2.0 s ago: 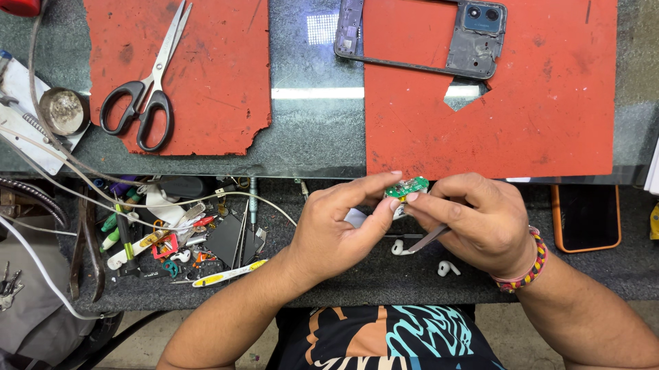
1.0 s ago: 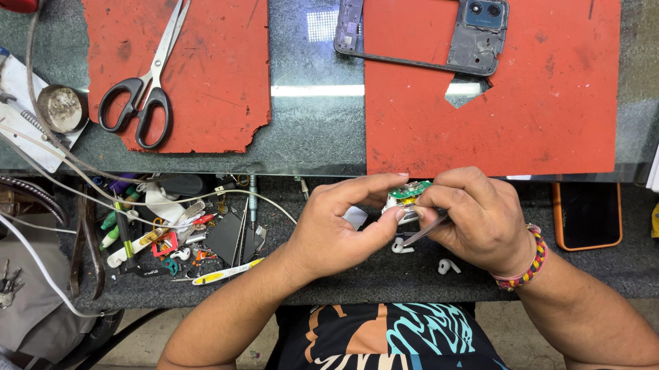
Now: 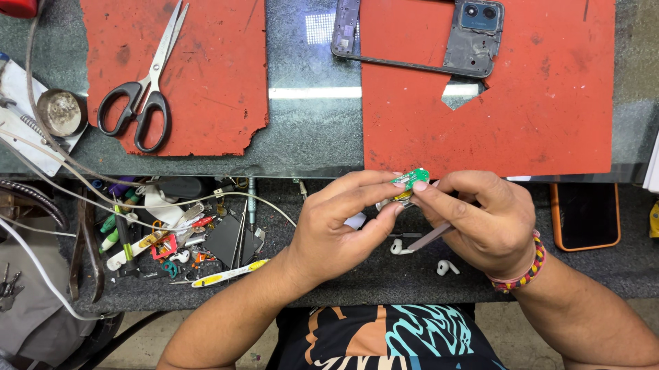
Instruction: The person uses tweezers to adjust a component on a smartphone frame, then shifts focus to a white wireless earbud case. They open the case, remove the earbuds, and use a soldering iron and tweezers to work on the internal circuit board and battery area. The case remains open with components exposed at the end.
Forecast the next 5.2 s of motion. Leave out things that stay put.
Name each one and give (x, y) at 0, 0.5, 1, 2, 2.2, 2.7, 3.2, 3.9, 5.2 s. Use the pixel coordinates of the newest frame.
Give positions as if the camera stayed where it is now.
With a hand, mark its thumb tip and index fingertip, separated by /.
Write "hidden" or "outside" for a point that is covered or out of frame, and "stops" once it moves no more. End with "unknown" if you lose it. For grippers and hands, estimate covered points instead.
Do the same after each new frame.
metal tweezers: (430, 236) (428, 231) (427, 239) (548, 196) (541, 196) (476, 217) (454, 236) (456, 234) (500, 232)
left hand: (398, 211)/(402, 185) (390, 208)/(401, 182) (395, 212)/(403, 182) (385, 200)/(389, 189) (385, 199)/(388, 187) (380, 193)/(386, 180) (377, 191)/(385, 178) (380, 195)/(386, 178) (386, 202)/(392, 190)
right hand: (413, 200)/(418, 186) (418, 194)/(425, 186) (411, 211)/(427, 201) (551, 188)/(492, 191) (537, 192)/(496, 192) (430, 209)/(446, 194) (416, 219)/(421, 217) (417, 214)/(422, 215) (453, 212)/(463, 200)

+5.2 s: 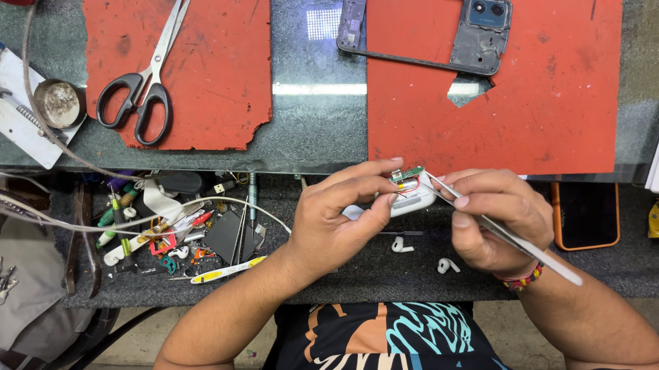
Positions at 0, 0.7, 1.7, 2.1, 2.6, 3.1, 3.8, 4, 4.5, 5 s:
metal tweezers: (502, 230) (502, 223) (481, 227) (479, 234) (481, 236) (483, 238) (475, 236) (485, 236) (469, 241) (470, 246)
left hand: (388, 199)/(394, 187) (390, 205)/(397, 193) (393, 207)/(397, 192) (395, 205)/(397, 192) (395, 207)/(398, 195) (393, 212)/(400, 197) (395, 213)/(402, 186) (391, 209)/(393, 156) (387, 202)/(386, 149) (390, 206)/(389, 154)
right hand: (455, 211)/(466, 199) (448, 208)/(454, 199) (426, 205)/(455, 200) (426, 209)/(456, 206) (425, 210)/(455, 210) (428, 213)/(456, 212) (425, 209)/(450, 208) (432, 206)/(462, 207) (420, 218)/(443, 218) (418, 222)/(442, 221)

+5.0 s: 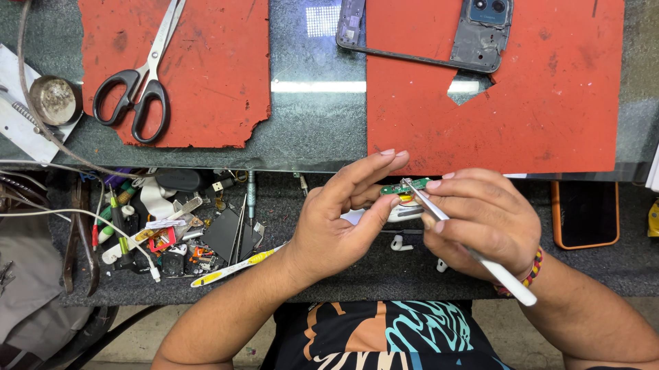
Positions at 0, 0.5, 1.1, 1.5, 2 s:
metal tweezers: (470, 245) (486, 251) (482, 259) (463, 261) (470, 258)
right hand: (417, 220)/(442, 220) (429, 220)/(460, 221) (425, 227)/(453, 230) (416, 236)/(435, 235) (419, 227)/(440, 228)

